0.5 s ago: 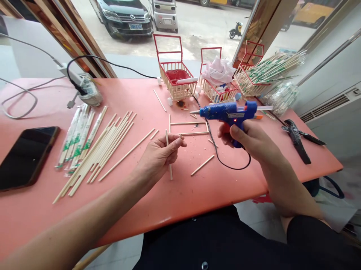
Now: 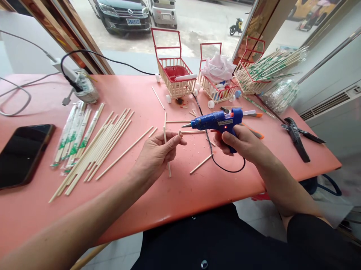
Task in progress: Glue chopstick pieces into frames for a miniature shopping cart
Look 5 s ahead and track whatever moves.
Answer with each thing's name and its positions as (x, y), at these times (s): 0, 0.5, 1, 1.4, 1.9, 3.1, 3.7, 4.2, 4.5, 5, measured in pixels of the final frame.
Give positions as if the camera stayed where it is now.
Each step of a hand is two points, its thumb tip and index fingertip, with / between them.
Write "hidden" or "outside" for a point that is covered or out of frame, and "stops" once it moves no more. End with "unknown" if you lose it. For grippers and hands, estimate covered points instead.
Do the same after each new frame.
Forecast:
right hand: (220, 133)/(217, 140) (217, 135)/(222, 144) (216, 135)/(220, 143) (216, 136)/(220, 143) (215, 138)/(219, 143) (217, 136)/(224, 144) (218, 137)/(225, 144) (218, 136)/(224, 144) (218, 137)/(224, 144) (216, 139)/(220, 145)

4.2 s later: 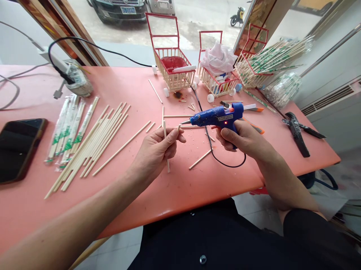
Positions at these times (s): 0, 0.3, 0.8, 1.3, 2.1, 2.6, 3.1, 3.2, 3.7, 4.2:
blue hot glue gun: (222, 116) (222, 116) (220, 118) (220, 119) (221, 119) (220, 121) (218, 128) (211, 130) (250, 108) (251, 115)
right hand: (218, 130)/(225, 138) (218, 130)/(224, 138) (216, 132)/(220, 139) (215, 133)/(224, 141) (216, 134)/(223, 140) (213, 135)/(225, 143) (209, 139)/(215, 138) (209, 139)/(211, 133) (245, 116)/(251, 108) (252, 120)/(254, 114)

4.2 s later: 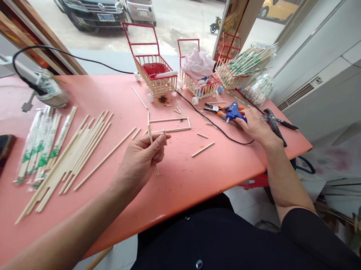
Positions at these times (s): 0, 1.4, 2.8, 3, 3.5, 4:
longer chopstick piece: (153, 149) (161, 151) stops
short chopstick piece: (164, 133) (177, 127) (174, 130) stops
right hand: (235, 118)/(237, 113) (180, 127)/(181, 132) stops

